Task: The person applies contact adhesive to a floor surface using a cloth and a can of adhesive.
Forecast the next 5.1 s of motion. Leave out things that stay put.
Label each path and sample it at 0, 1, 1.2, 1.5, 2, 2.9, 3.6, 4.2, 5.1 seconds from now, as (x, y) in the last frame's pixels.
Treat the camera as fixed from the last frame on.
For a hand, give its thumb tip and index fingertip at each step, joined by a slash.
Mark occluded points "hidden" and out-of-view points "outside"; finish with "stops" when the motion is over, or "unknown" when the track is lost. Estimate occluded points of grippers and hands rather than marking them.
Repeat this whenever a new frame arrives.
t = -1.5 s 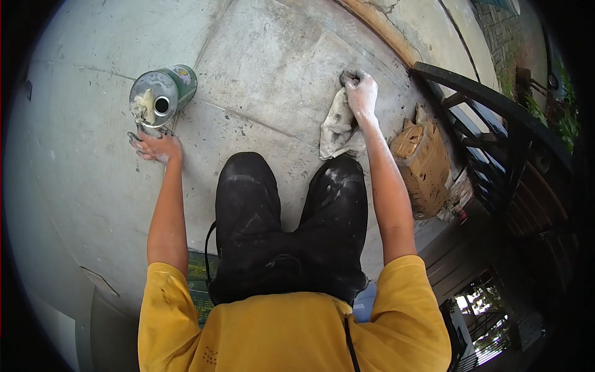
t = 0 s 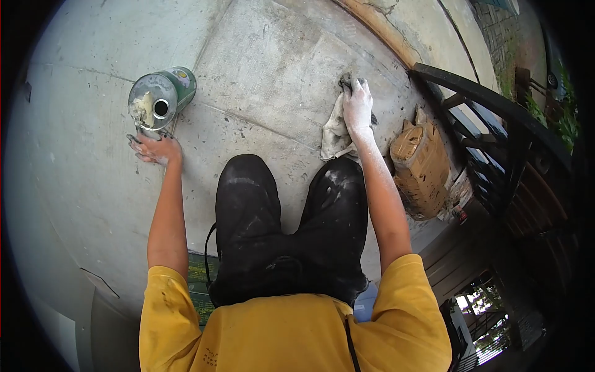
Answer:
stained white cloth: (338, 123) (336, 118) (342, 112) (339, 114) (338, 115) (333, 117) (326, 118) (327, 121) (332, 125)
right hand: (349, 84)/(354, 76) (348, 75)/(351, 73) (355, 71)/(357, 68) (355, 71)/(358, 69) (350, 71)/(352, 68) (340, 73)/(343, 70) (338, 75)/(342, 71) (330, 88)/(333, 87) (324, 94)/(326, 90)

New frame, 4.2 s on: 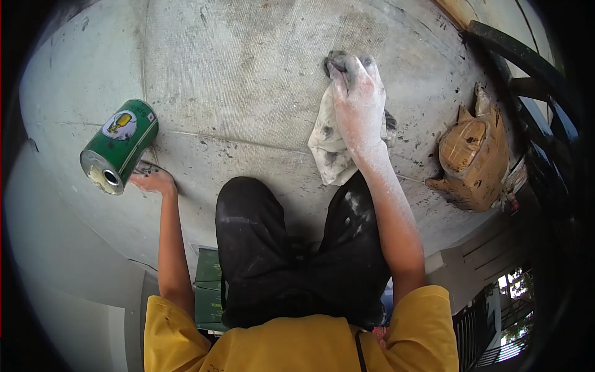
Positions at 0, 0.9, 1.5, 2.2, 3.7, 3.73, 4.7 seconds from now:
stained white cloth: (335, 130) (343, 136) (349, 150) (354, 157) (358, 156) (358, 157) (346, 157)
right hand: (335, 74)/(340, 70) (326, 87)/(329, 77) (361, 114)/(369, 98) (364, 110)/(365, 102) (365, 114)/(366, 102) (366, 119)/(368, 106) (354, 110)/(364, 108)

